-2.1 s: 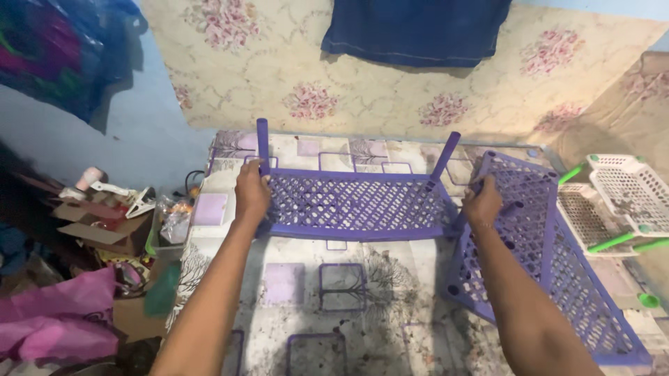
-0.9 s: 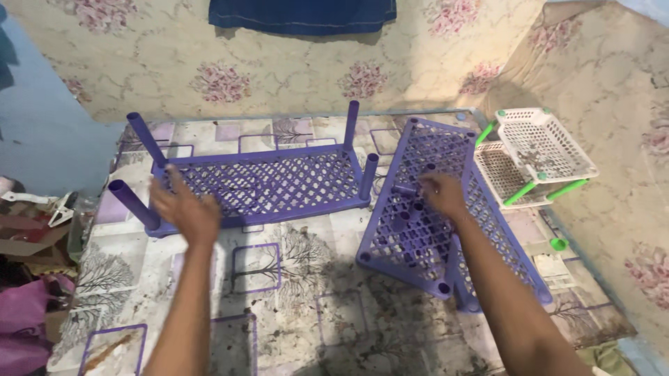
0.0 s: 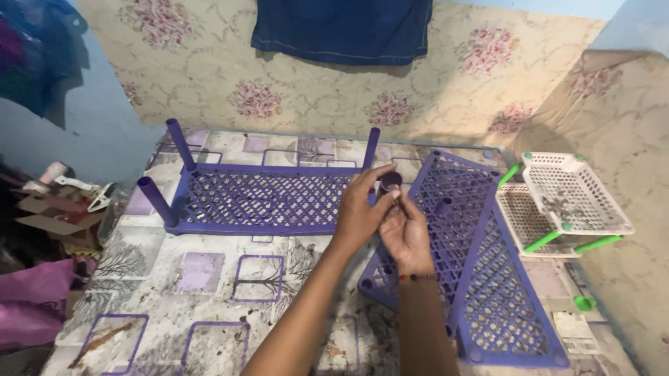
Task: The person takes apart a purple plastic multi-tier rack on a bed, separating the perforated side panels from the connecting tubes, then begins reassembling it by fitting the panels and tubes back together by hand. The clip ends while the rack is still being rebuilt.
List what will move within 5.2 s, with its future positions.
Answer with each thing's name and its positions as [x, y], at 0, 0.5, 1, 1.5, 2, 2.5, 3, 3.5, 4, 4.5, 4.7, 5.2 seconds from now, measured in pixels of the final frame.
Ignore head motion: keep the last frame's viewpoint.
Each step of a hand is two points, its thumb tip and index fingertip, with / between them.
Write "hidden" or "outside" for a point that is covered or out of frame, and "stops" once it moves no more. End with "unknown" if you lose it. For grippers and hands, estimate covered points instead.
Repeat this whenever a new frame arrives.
left hand: [397, 196]/[393, 164] [382, 196]/[374, 181] [393, 197]/[382, 174] [391, 198]/[381, 189] [391, 198]/[384, 188] [388, 196]/[383, 187] [387, 198]/[381, 187] [388, 200]/[382, 191] [388, 199]/[380, 191] [390, 198]/[383, 190] [388, 197]/[381, 190] [379, 215]/[368, 209]
right hand: [406, 190]/[397, 185] [409, 190]/[403, 187] [393, 179]/[398, 164] [380, 184]/[392, 167] [380, 183]/[394, 170] [375, 183]/[382, 166] [380, 186]/[382, 178] [375, 180]/[393, 171] [382, 183]/[386, 170] [387, 181]/[387, 171] [388, 184]/[388, 172] [407, 210]/[413, 190]

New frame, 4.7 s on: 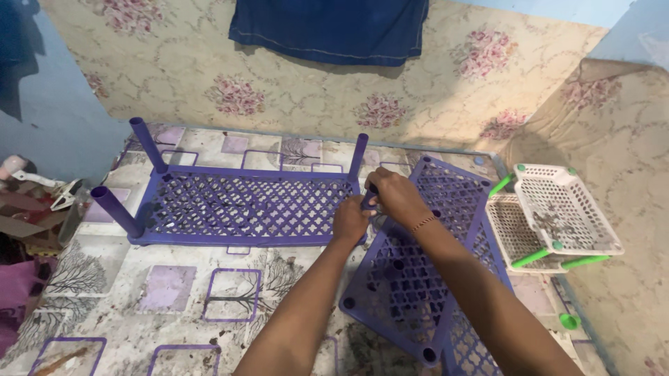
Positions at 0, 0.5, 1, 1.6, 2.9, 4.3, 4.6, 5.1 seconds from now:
short purple connector sleeve: hidden [400, 227] [420, 220] [399, 152] [363, 139] stops
left hand: [373, 212]/[366, 203] [363, 230]/[352, 223] [375, 224]/[379, 217] [397, 161]/[389, 144] [365, 154]/[358, 142] stops
right hand: [374, 200]/[373, 187] [393, 228]/[400, 206] [424, 217]/[425, 213] [416, 159]/[411, 149] [358, 128]/[370, 118] [358, 131]/[370, 127] [360, 137]/[367, 127] [363, 140]/[360, 126]

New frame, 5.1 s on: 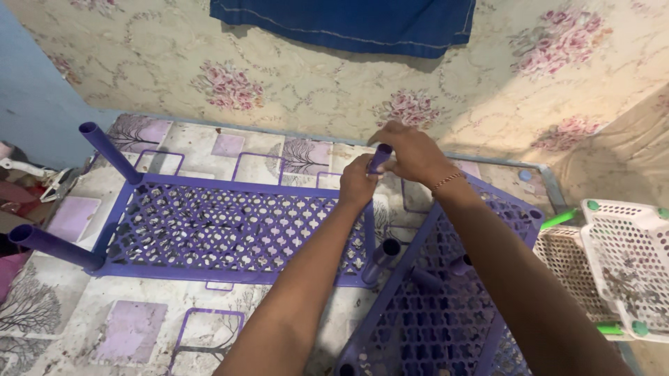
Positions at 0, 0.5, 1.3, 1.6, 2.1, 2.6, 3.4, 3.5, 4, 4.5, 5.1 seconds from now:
short purple connector sleeve: [425, 280] [425, 280] [434, 261] [434, 200] [270, 215] [57, 199] outside [13, 230] [10, 233] [15, 234] [27, 231]
left hand: [377, 174]/[375, 156] [373, 175]/[375, 156] [345, 229]/[355, 217] [362, 216]/[354, 181] [269, 223]/[266, 194] [20, 221]/outside [75, 239]/[56, 219] [78, 241]/[59, 220] [79, 241]/[56, 219] [56, 243]/[32, 221] [204, 269]/[190, 242]
right hand: [379, 165]/[376, 147] [378, 161]/[376, 148] [427, 262]/[434, 245] [450, 202]/[462, 175] [282, 217]/[287, 180] [78, 203]/[77, 174] outside outside/[14, 214] outside outside [322, 214]/[323, 183]

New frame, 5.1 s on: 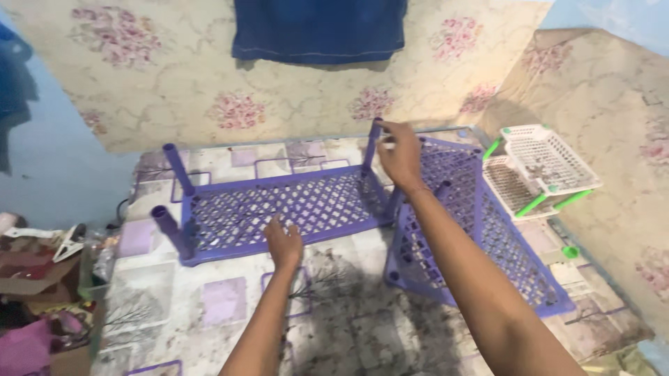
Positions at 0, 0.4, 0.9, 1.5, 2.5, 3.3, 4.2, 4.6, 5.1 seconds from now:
short purple connector sleeve: [443, 190] [445, 184] [442, 185] [329, 76] [185, 144] [177, 144] [172, 142] stops
left hand: [293, 220]/[275, 207] [373, 206]/[377, 198] [367, 200]/[371, 193] [328, 103]/[307, 63] [189, 159]/[171, 141] [184, 159]/[167, 139] [175, 153]/[168, 146] [169, 150]/[164, 142] [183, 131]/[159, 107]
right hand: [380, 142]/[378, 122] [447, 175]/[448, 158] [454, 179]/[448, 173] [342, 75]/[344, 58] [172, 137]/[163, 122] [169, 141]/[165, 133] [166, 147]/[160, 139] [161, 147]/[167, 136] [257, 124]/[253, 91]

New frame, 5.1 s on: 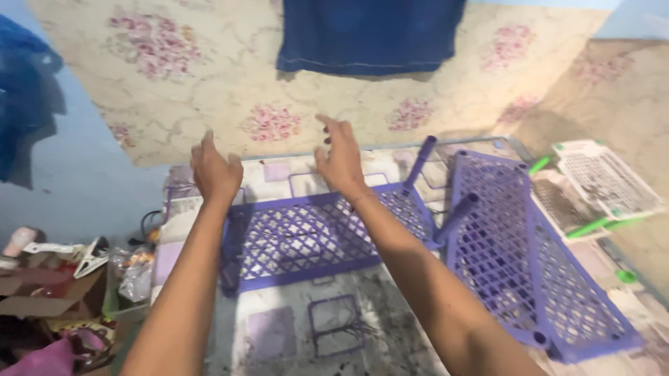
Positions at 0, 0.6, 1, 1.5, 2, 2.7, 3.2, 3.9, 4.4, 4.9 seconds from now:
purple lattice shelf panel: [495, 242] [495, 242] [497, 239] [491, 238] [495, 229] [562, 132] [506, 84] [413, 100] [395, 126] [386, 128]
short purple connector sleeve: [466, 205] [466, 205] [466, 205] [466, 205] [466, 205] [466, 205] [466, 205] [466, 205] [466, 205] [460, 222]
left hand: [233, 155]/[208, 129] [426, 180]/[421, 167] [458, 254]/[449, 245] [451, 269]/[448, 258] [456, 265]/[448, 250] [526, 196]/[518, 184] [489, 163]/[475, 155] [511, 185]/[459, 157] [478, 183]/[428, 164] [473, 181]/[433, 161]
right hand: [320, 150]/[319, 115] [509, 158]/[525, 129] [536, 236]/[553, 222] [529, 253]/[538, 242] [548, 243]/[553, 230] [630, 159]/[629, 138] [589, 160]/[567, 163] [532, 100]/[513, 104] [463, 215]/[450, 203] [447, 231]/[451, 218]

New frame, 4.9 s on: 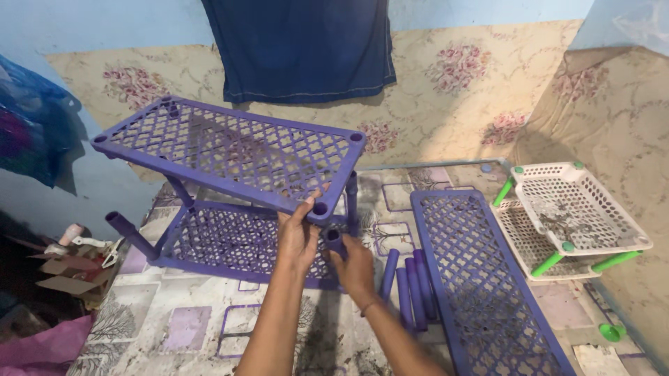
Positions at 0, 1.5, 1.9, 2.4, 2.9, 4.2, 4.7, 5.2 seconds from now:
purple lattice shelf panel: [236, 150] [242, 175] [240, 178] [232, 176] [235, 180] [236, 187] [236, 191] [257, 185]
left hand: [312, 199]/[299, 181] [304, 211]/[283, 199] [307, 210]/[296, 203] [314, 215]/[297, 206] [315, 217]/[298, 204] [322, 224]/[301, 212] [325, 225]/[310, 219] [275, 225]/[253, 222]
right hand: [327, 251]/[338, 239] [350, 157]/[344, 168] [349, 158]/[345, 168] [346, 160]/[344, 172] [335, 223]/[332, 200] [327, 257]/[354, 218] [330, 255]/[344, 215] [367, 233]/[378, 196]

